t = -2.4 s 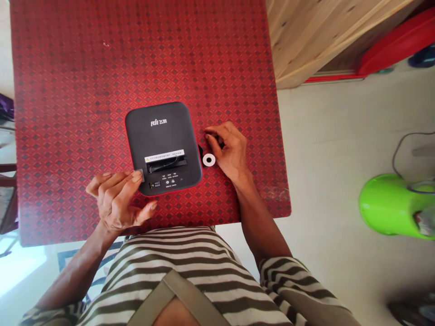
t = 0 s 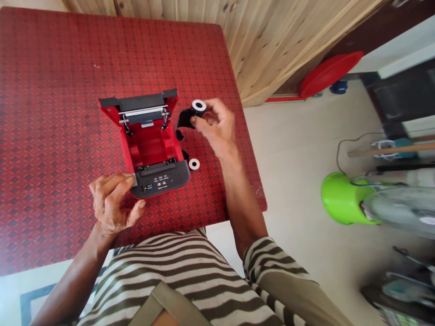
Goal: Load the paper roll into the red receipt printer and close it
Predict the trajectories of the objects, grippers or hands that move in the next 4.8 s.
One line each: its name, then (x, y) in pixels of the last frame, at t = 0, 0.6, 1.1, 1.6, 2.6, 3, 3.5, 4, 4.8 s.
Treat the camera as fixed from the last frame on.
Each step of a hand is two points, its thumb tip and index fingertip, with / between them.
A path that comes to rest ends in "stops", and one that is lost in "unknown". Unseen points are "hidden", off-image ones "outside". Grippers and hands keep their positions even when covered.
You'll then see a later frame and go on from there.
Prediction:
red receipt printer with black lid: (150, 143) (150, 142) (151, 143) (153, 142) (153, 142) (150, 144) (155, 149) (153, 152) (154, 156)
black paper roll with white ends: (197, 110) (185, 128) stops
black paper roll with white ends: (193, 164) (193, 164) (225, 196) (148, 149) (148, 153) (150, 153) (153, 156) hidden hidden
left hand: (144, 200)/(135, 185) (144, 200)/(134, 184) (145, 201)/(134, 183) (146, 200)/(134, 182) (146, 201)/(134, 182) (135, 202)/(123, 176) (140, 153)/(132, 92) (168, 204)/(160, 159) (143, 203)/(134, 189)
right hand: (187, 116)/(194, 111) (201, 156)/(201, 150) (214, 209)/(207, 193) (156, 149)/(150, 149) (153, 170)/(148, 168) (153, 165)/(154, 171) (165, 176)/(155, 178) (166, 177)/(156, 177) (193, 157)/(188, 154)

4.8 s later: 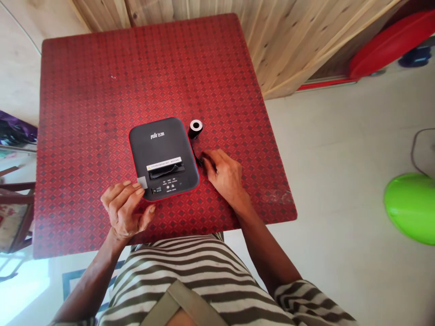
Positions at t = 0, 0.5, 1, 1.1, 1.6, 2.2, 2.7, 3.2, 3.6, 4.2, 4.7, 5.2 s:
red receipt printer with black lid: (163, 158) (164, 157) (163, 153) (162, 147) (161, 146) (160, 147) (156, 143) (156, 144) (157, 143) (158, 145) (161, 144) (163, 144)
black paper roll with white ends: (195, 129) (195, 129) (195, 129) (195, 129) (195, 129) (195, 129) (195, 129) (195, 129) (195, 129) (205, 117) (157, 155) (158, 154)
black paper roll with white ends: hidden hidden (161, 154) (161, 154) (159, 154) (157, 154) (145, 154) (211, 171) (203, 171) stops
right hand: (205, 158)/(201, 155) (205, 157)/(201, 154) (207, 153)/(202, 150) (192, 154)/(186, 153) (152, 143)/(150, 148) (152, 143)/(149, 146) (155, 151)/(146, 150) (209, 177)/(210, 168) (213, 173)/(212, 155) (196, 129)/(195, 115) (160, 151)/(157, 156) (157, 147)/(153, 152)

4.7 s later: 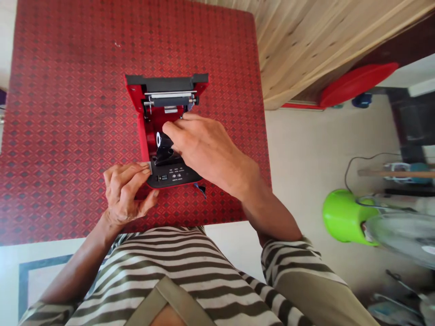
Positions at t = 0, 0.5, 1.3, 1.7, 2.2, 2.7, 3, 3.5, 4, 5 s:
red receipt printer with black lid: (169, 129) (170, 131) (169, 129) (170, 138) (170, 142) (172, 145) (172, 145) (171, 145) (173, 144) (168, 132)
black paper roll with white ends: (165, 140) (162, 140) (171, 133) (175, 138) hidden hidden hidden hidden hidden (161, 140)
left hand: (157, 189)/(148, 173) (157, 189)/(148, 173) (146, 167)/(134, 140) (175, 129)/(174, 63) (186, 194)/(183, 147) (173, 201)/(162, 159) (157, 195)/(145, 174) (157, 190)/(148, 180) (158, 189)/(149, 173) (164, 184)/(150, 172)
right hand: (169, 136)/(163, 142) (163, 132)/(156, 137) (173, 157)/(170, 164) (186, 161)/(176, 165) (186, 164)/(176, 165) (218, 141)/(213, 130) (201, 140)/(197, 143) (204, 140)/(199, 142) (203, 140)/(198, 142) (165, 132)/(159, 135)

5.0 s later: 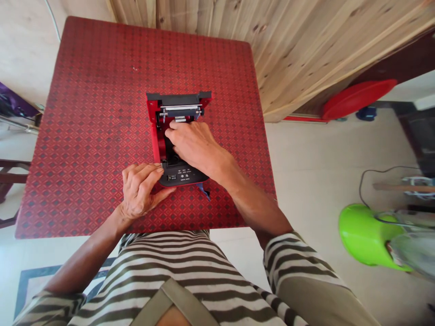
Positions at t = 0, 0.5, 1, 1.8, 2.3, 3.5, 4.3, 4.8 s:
red receipt printer with black lid: (179, 138) (178, 138) (177, 138) (179, 138) (181, 137) (179, 137) (180, 148) (180, 149)
black paper roll with white ends: (173, 145) (236, 100) (205, 131) stops
black paper roll with white ends: (212, 168) (212, 168) (212, 168) (230, 161) (173, 144) (178, 146) hidden hidden
left hand: (173, 185)/(163, 171) (172, 185)/(163, 171) (171, 185)/(162, 168) (172, 186)/(164, 171) (172, 188)/(161, 170) (165, 184)/(155, 157) (190, 194)/(190, 148) (188, 192)/(190, 152)
right hand: (176, 138)/(170, 142) (223, 113)/(230, 101) (196, 131)/(202, 132) (221, 166)/(218, 158) (178, 142)/(174, 148) (184, 152)/(180, 157) (197, 167)/(185, 168) (202, 167)/(196, 160)

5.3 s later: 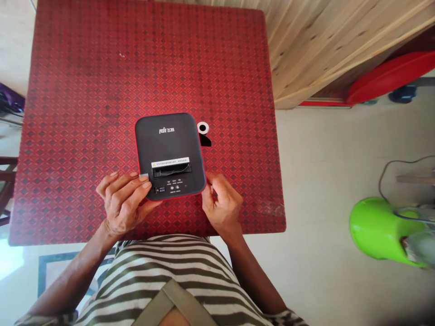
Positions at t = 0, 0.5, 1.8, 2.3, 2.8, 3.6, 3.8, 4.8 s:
red receipt printer with black lid: (170, 156) (171, 157) (171, 148) (170, 146) (166, 144) (170, 145) stops
black paper roll with white ends: (203, 129) (203, 129) (203, 129) (203, 129) (203, 129) (222, 127) (230, 171) (166, 150)
black paper roll with white ends: hidden hidden (164, 149) (176, 155) (207, 169) stops
left hand: (160, 195)/(152, 188) (160, 196)/(145, 181) (162, 195)/(149, 184) (160, 193)/(148, 181) (164, 194)/(149, 180) stops
right hand: (206, 182)/(195, 178) (205, 183)/(194, 179) (167, 141)/(161, 143) (180, 159)/(171, 152) (205, 176)/(203, 166) (214, 139)/(210, 122) (219, 170)/(206, 142) (173, 149)/(162, 150)

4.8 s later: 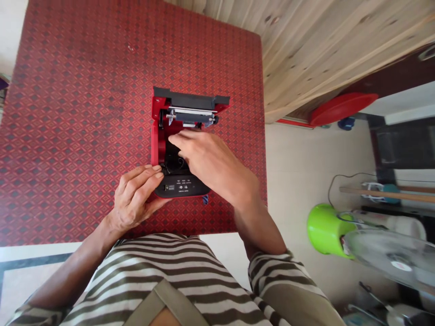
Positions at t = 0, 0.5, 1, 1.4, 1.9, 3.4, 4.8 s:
red receipt printer with black lid: (182, 140) (183, 142) (183, 142) (183, 153) (178, 155) (174, 155) (180, 139)
black paper roll with white ends: (175, 148) (182, 147) (185, 151) (189, 161) hidden hidden (173, 145)
right hand: (183, 147)/(170, 148) (187, 174)/(179, 177) (189, 177)/(183, 181) (205, 181)/(194, 178) (202, 175)/(194, 175) (212, 149)/(208, 150) (176, 142)/(168, 142)

